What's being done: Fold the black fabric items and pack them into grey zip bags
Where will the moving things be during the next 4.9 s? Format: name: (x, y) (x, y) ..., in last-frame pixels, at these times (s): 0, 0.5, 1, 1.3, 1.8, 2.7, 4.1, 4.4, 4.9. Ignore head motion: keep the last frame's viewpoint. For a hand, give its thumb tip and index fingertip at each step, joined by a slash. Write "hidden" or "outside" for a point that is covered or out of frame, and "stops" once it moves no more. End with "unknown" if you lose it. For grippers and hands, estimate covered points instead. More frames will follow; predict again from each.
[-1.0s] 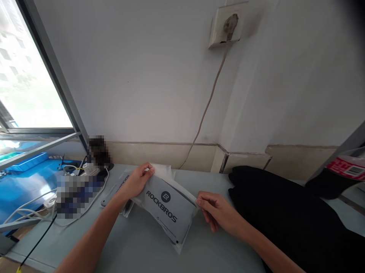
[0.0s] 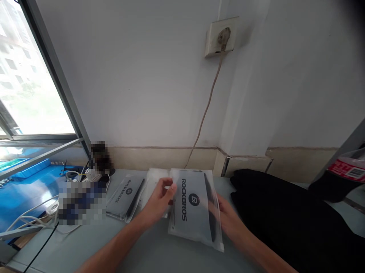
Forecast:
frosted ROCKBROS zip bag: (194, 207) (164, 187) (161, 190) stops
black fabric balaclava: hidden (214, 188) (200, 208) (200, 206) (215, 223) (230, 233) (227, 254) (225, 250) (224, 250)
left hand: (175, 184)/(175, 185) (154, 171)/(153, 169) (167, 190)/(166, 189) (172, 196)/(170, 185) unknown
right hand: (198, 198)/(190, 197) (219, 182)/(216, 175) (201, 197)/(204, 191) (197, 212)/(199, 221) (211, 190)/(207, 191) (233, 190)/(233, 207) (214, 206)/(208, 200) (214, 202)/(217, 199) (228, 213)/(215, 197)

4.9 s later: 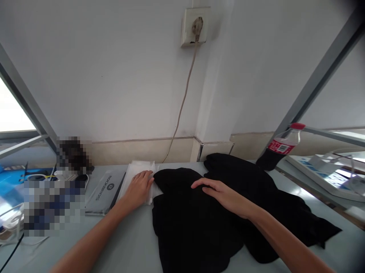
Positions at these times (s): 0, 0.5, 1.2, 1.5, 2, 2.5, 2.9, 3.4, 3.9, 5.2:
frosted ROCKBROS zip bag: (105, 190) (105, 190) (105, 190) (105, 190) (105, 199) (108, 195) (118, 203) (172, 231) (145, 196) (139, 171)
black fabric balaclava: (195, 220) (204, 218) (250, 197) stops
left hand: (153, 179)/(155, 173) (152, 181)/(155, 173) (152, 181)/(155, 174) (153, 179)/(154, 169) (130, 176)/(120, 175) (122, 173)/(122, 172) (131, 168)/(133, 167) (170, 194)/(166, 201) (137, 164)/(134, 171) (134, 162)/(132, 163)
right hand: (201, 190)/(191, 179) (215, 197)/(198, 167) (264, 182)/(259, 168) (204, 173)/(200, 168) (175, 185)/(172, 185) (175, 187)/(171, 187) (173, 183)/(170, 189) (168, 186)/(172, 196) (170, 187)/(180, 196) (191, 163)/(188, 159)

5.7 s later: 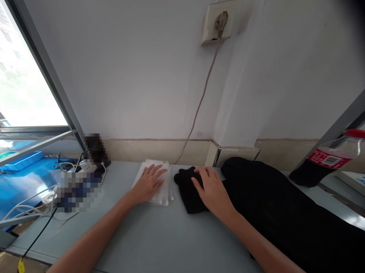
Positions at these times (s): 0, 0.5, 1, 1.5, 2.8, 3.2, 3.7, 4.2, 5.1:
frosted ROCKBROS zip bag: (151, 182) (137, 187) (124, 192) (120, 192) stops
black fabric balaclava: (193, 189) (185, 188) (180, 196) (183, 213) (188, 215) (188, 217) (186, 216) (192, 211) (196, 216)
stack of empty frosted zip bags: (156, 185) (145, 183) (131, 189) (124, 189) stops
left hand: (162, 179)/(166, 172) (157, 186)/(162, 179) (147, 182)/(158, 176) (165, 193)/(168, 197) (163, 181)/(164, 174) (165, 186)/(169, 180) (151, 171)/(156, 169) (157, 178)/(158, 177) (154, 166)/(152, 167)
right hand: (193, 181)/(193, 175) (189, 178)/(184, 186) (182, 194)/(178, 188) (186, 191)/(196, 212) (189, 193)/(183, 193) (195, 189)/(198, 193) (196, 188)/(192, 185) (206, 191)/(216, 195) (215, 192)/(224, 193)

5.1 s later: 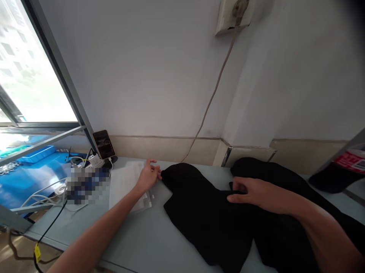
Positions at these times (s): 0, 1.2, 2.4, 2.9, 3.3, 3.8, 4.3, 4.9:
frosted ROCKBROS zip bag: (127, 189) (127, 189) (127, 189) (127, 189) (128, 195) (155, 193) (173, 199) hidden
black fabric balaclava: (206, 216) (202, 200) hidden (325, 238) stops
stack of empty frosted zip bags: (131, 187) (131, 187) (131, 187) (131, 187) (133, 190) (158, 193) (174, 197) (186, 172)
left hand: (161, 163)/(159, 164) (174, 226)/(186, 210) (169, 179)/(172, 176) (166, 174)/(169, 172) (132, 169)/(124, 169) (159, 176)/(150, 166) (170, 179)/(165, 179) (172, 168)/(171, 159)
right hand: (225, 193)/(236, 195) (208, 186)/(217, 190) unknown

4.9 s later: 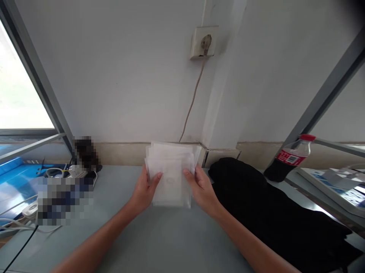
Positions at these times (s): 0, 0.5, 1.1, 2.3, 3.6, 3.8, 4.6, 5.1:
stack of empty frosted zip bags: (171, 174) (171, 171) (170, 174) (168, 175) (170, 185) (169, 185) (139, 184) (126, 183)
left hand: (159, 172)/(157, 164) (161, 181)/(160, 172) (157, 181)/(156, 171) (155, 180)/(156, 182) (157, 177)/(159, 178) (157, 178)/(159, 176) unknown
right hand: (185, 169)/(180, 159) (179, 178)/(179, 176) (182, 186)/(178, 176) (178, 183)/(179, 185) (180, 178)/(178, 176) (179, 180)/(176, 176) (171, 188)/(170, 187) (169, 191)/(168, 193)

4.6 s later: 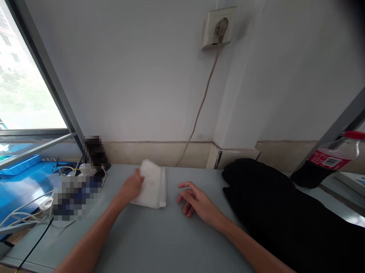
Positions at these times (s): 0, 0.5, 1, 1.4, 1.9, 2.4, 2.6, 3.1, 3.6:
black fabric balaclava: (282, 215) (282, 215) (282, 215) (282, 215) (282, 215) (282, 215) (282, 215) (282, 215) (287, 220)
stack of empty frosted zip bags: (146, 184) (134, 183) (134, 182) (135, 183) (126, 183) stops
right hand: (181, 191)/(180, 190) (179, 194)/(178, 196) (179, 195)/(178, 197) (178, 196)/(178, 198) (179, 198)/(178, 199) (178, 198)/(178, 200) (177, 198)/(178, 201) (190, 185)/(186, 186) (272, 174)/(278, 174)

